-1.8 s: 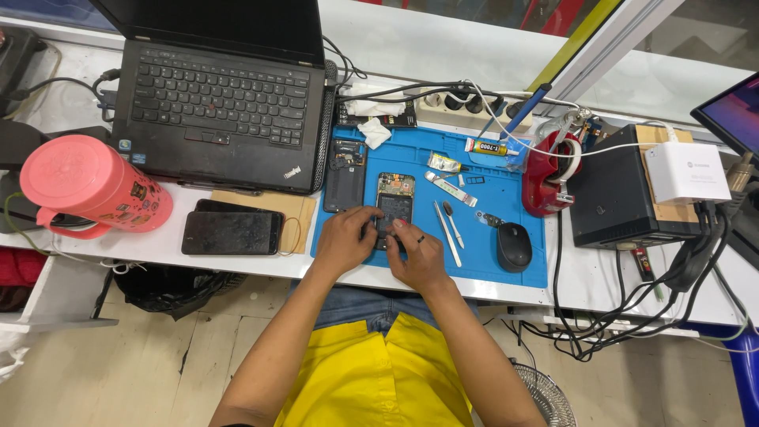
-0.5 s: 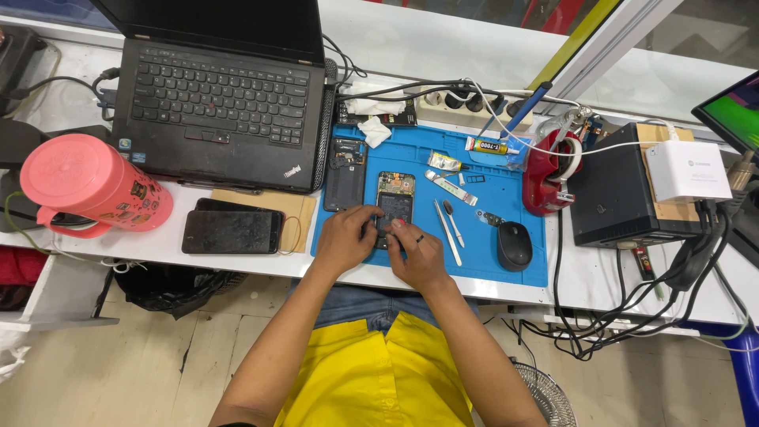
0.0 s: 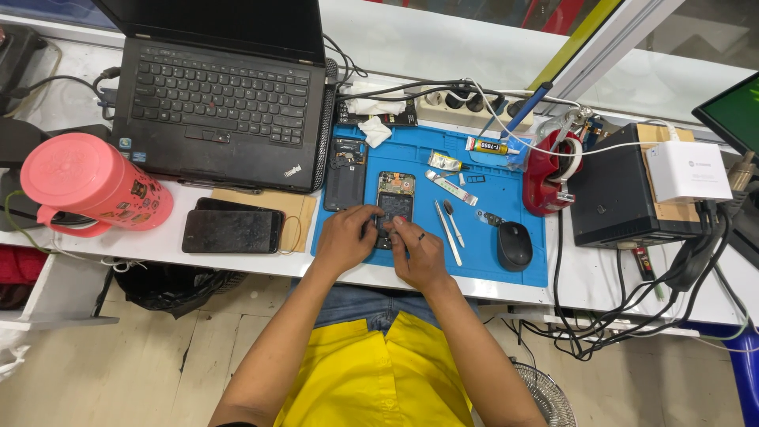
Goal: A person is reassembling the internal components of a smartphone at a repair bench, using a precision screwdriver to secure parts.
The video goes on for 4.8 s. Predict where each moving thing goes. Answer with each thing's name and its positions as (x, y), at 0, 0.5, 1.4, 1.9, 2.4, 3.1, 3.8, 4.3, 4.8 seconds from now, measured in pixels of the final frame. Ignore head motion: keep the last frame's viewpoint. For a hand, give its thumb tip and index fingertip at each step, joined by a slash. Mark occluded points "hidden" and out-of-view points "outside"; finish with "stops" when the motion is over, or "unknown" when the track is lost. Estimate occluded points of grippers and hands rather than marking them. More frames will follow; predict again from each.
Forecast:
silver precision screwdriver with red cap: (390, 227) (391, 227) (393, 226) (392, 226) (390, 227) (457, 145) (432, 131) stops
right hand: (394, 233)/(389, 217) (392, 234)/(393, 216) (389, 234)/(388, 217) (388, 234)/(394, 218) (388, 233)/(393, 216) (448, 151)/(480, 127) (432, 137)/(444, 108) (434, 136)/(447, 106) (433, 136)/(450, 105)

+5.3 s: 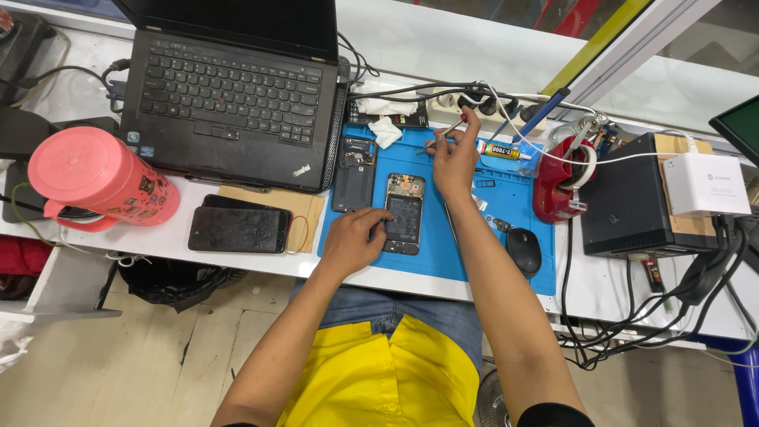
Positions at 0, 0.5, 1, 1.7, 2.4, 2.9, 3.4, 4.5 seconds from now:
silver precision screwdriver with red cap: (445, 133) (445, 132) (446, 130) (435, 186) stops
left hand: (380, 225)/(393, 216) (381, 225)/(392, 217) (381, 226)/(392, 217) (399, 203)/(407, 194) (391, 198)/(396, 201) (399, 205)/(397, 205) stops
right hand: (445, 138)/(464, 109) (446, 138)/(465, 107) (448, 134)/(473, 108) (438, 183)/(467, 161) (438, 188)/(469, 165) (445, 190)/(478, 170) (433, 191)/(464, 166) (440, 191)/(473, 170)

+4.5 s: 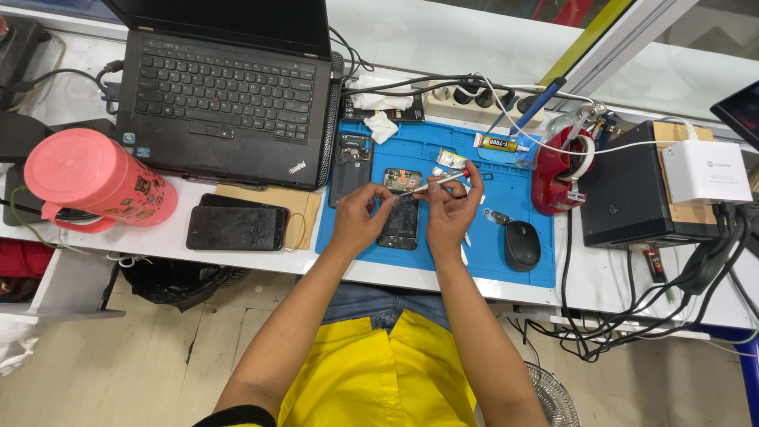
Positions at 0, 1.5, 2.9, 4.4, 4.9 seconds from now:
silver precision screwdriver with red cap: (435, 183) (435, 183) (415, 213) (395, 213) (400, 210)
left hand: (392, 196)/(393, 197) (392, 199)/(394, 197) (369, 232)/(383, 225) (351, 230)/(361, 224) (351, 230)/(362, 225)
right hand: (437, 185)/(470, 163) (436, 185)/(470, 163) (415, 216)/(441, 193) (395, 217)/(410, 188) (398, 214)/(418, 187)

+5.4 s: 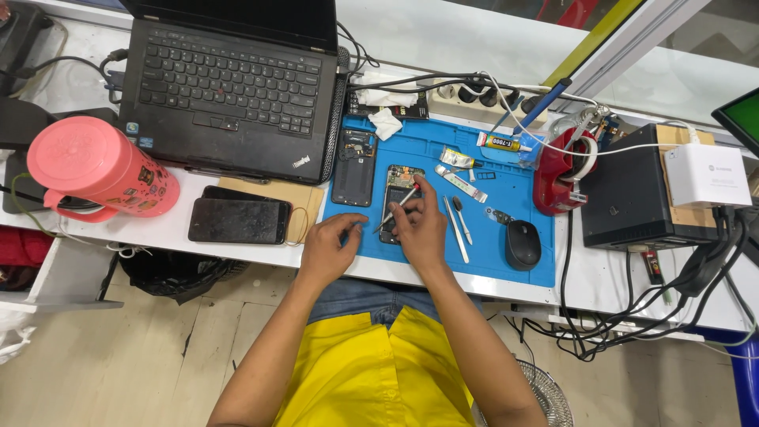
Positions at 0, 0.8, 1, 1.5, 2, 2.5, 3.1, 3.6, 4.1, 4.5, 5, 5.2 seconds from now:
silver precision screwdriver with red cap: (401, 203) (411, 212) (409, 211) (406, 209) (409, 213) (410, 214) (412, 216) (412, 217) (418, 219) stops
left hand: (357, 226)/(368, 220) (370, 231)/(380, 223) (367, 230)/(378, 223) (365, 230)/(376, 223) (366, 229)/(375, 222) (368, 231)/(379, 225) (370, 232)/(379, 226) (375, 244)/(385, 243) (374, 248)/(378, 251) (371, 243)/(384, 242) stops
right hand: (397, 205)/(419, 178) (410, 209)/(433, 181) (409, 207)/(433, 182) (404, 206)/(429, 182) (406, 212)/(430, 187) (406, 212)/(430, 187) (409, 213)/(433, 190) (408, 214)/(434, 192) (418, 213)/(443, 191) (417, 222)/(443, 197) (424, 221)/(449, 198) (424, 222)/(450, 198)

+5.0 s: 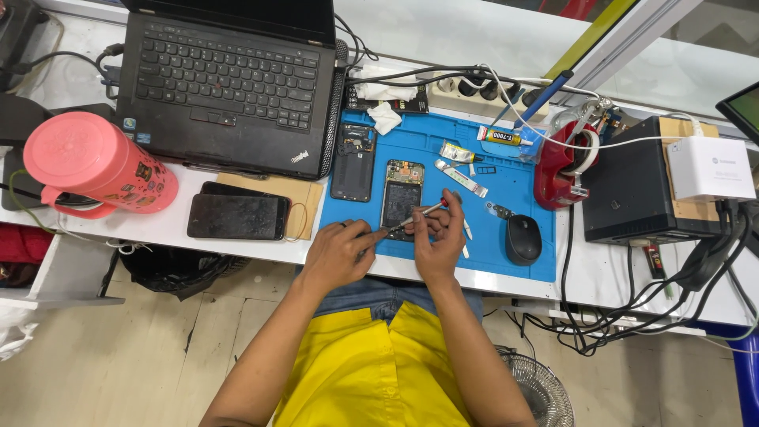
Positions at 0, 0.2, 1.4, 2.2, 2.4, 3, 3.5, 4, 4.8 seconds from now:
silver precision screwdriver with red cap: (417, 216) (418, 216) (388, 223) stops
right hand: (422, 215)/(447, 192) (421, 216)/(448, 192) (390, 228)/(387, 203) (384, 227)/(382, 205) (383, 230)/(383, 205) (388, 227)/(388, 204) (383, 231)/(382, 206) stops

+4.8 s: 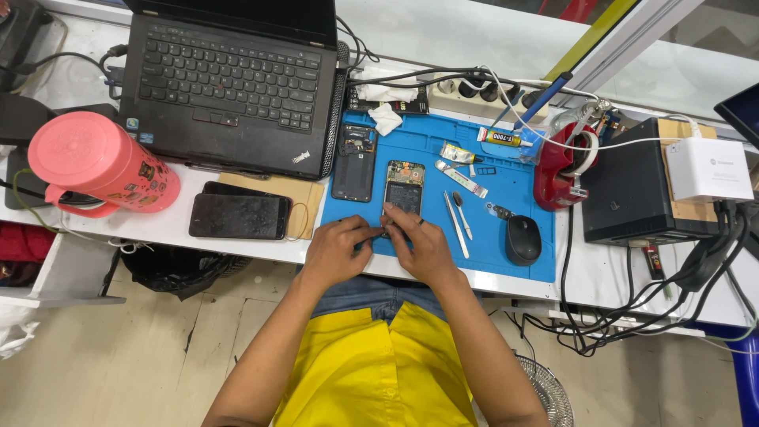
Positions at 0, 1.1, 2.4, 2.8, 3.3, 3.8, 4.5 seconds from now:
silver precision screwdriver with red cap: (387, 219) (453, 127) (433, 186) (428, 188) stops
left hand: (368, 239)/(381, 234) (366, 238)/(382, 234) (404, 210)/(408, 195) (400, 207)/(402, 201) (394, 206)/(399, 207) stops
right hand: (388, 227)/(380, 206) (453, 130)/(478, 108) (441, 180)/(462, 164) (434, 184)/(455, 164) (428, 189)/(453, 164) stops

